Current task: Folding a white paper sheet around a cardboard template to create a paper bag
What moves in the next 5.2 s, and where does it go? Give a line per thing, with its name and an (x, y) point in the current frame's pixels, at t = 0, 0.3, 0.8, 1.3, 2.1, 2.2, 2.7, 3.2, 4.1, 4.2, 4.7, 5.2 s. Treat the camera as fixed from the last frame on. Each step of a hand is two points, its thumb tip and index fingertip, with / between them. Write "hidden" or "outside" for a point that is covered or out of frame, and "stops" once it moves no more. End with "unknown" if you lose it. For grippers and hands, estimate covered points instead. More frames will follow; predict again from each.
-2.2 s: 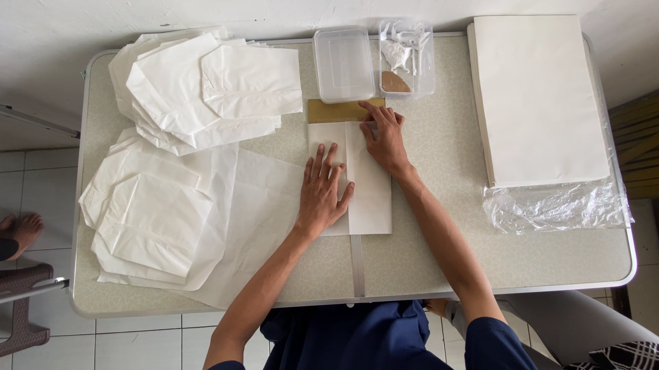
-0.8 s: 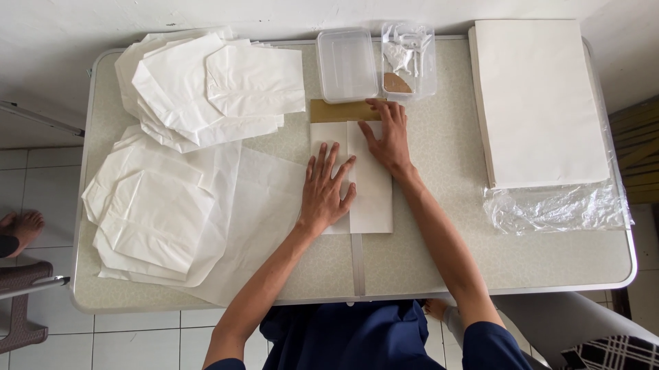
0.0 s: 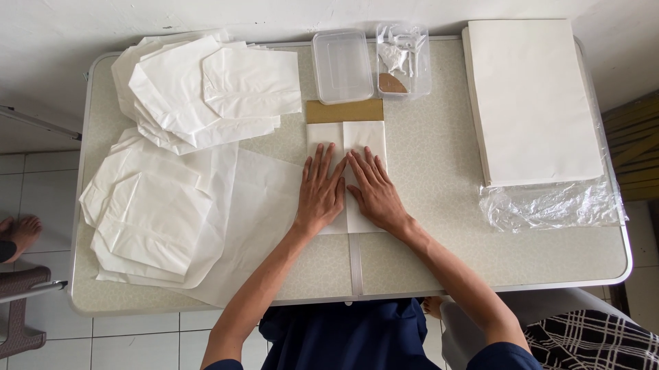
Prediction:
left hand: (343, 179)/(349, 158) (340, 181)/(350, 153) (341, 180)/(349, 154) (340, 180)/(349, 154) (361, 189)/(336, 148) (361, 189)/(333, 147) (359, 187)/(333, 147) (359, 186)/(340, 147) (361, 189)/(355, 154) stops
right hand: (347, 186)/(346, 154) (346, 185)/(353, 152) (340, 208)/(359, 149) (340, 229)/(355, 152) (348, 177)/(374, 114) (341, 180)/(361, 109) (331, 142)/(370, 63) (336, 124)/(361, 54) (339, 147)/(373, 78) (337, 139)/(371, 71) (357, 153)/(411, 105) (374, 123)/(436, 86)

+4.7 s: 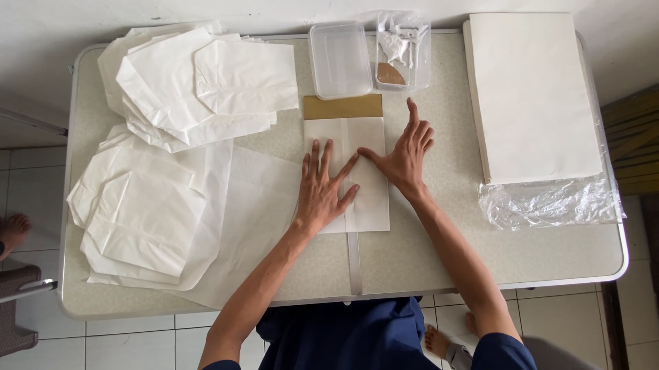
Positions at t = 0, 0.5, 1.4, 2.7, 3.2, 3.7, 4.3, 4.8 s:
left hand: (359, 186)/(359, 155) (358, 186)/(357, 155) (370, 138)/(387, 118) (372, 135)/(380, 134) (375, 134)/(384, 133) (377, 131)/(381, 131) (331, 114)/(360, 91) (337, 165)/(321, 133)
right hand: (356, 150)/(412, 100) (373, 119)/(437, 81) (376, 125)/(435, 82) (377, 230)/(410, 162) (386, 156)/(424, 113) (375, 165)/(408, 99) (378, 193)/(403, 134) (332, 154)/(322, 123)

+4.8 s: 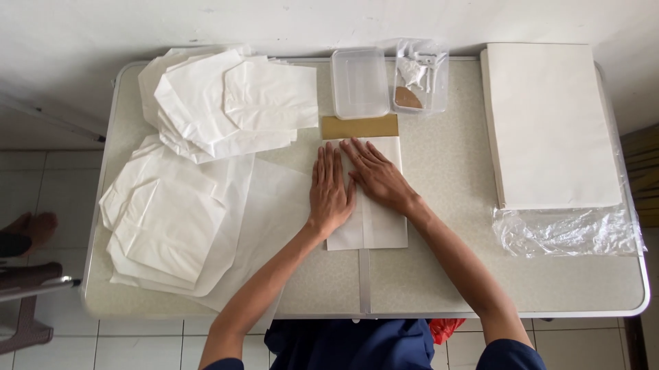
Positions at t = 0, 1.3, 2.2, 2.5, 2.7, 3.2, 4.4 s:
left hand: (352, 182)/(338, 151) (355, 178)/(347, 144) (374, 199)/(371, 170) (367, 272)/(377, 216) (366, 258)/(374, 219) (365, 249)/(367, 220) (361, 252)/(368, 205)
right hand: (348, 172)/(340, 142) (349, 174)/(353, 137) (370, 163)/(385, 127) (401, 143)/(395, 131) (406, 141)/(407, 141) (368, 184)/(376, 143) (408, 155)/(405, 139)

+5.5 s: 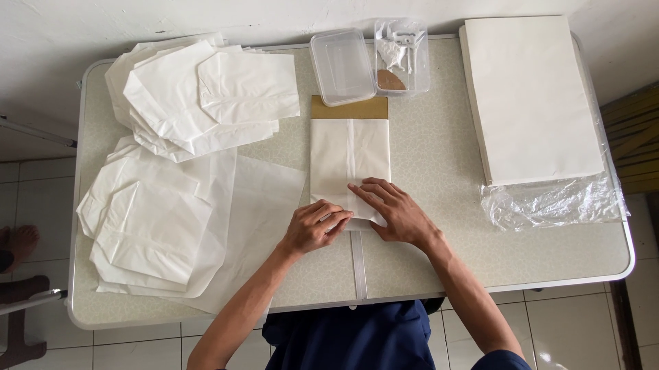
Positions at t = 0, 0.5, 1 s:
left hand: (347, 219)/(350, 215) (341, 219)/(350, 184) (325, 204)/(346, 185)
right hand: (374, 221)/(350, 189) (377, 215)/(358, 186) (375, 201)/(365, 173)

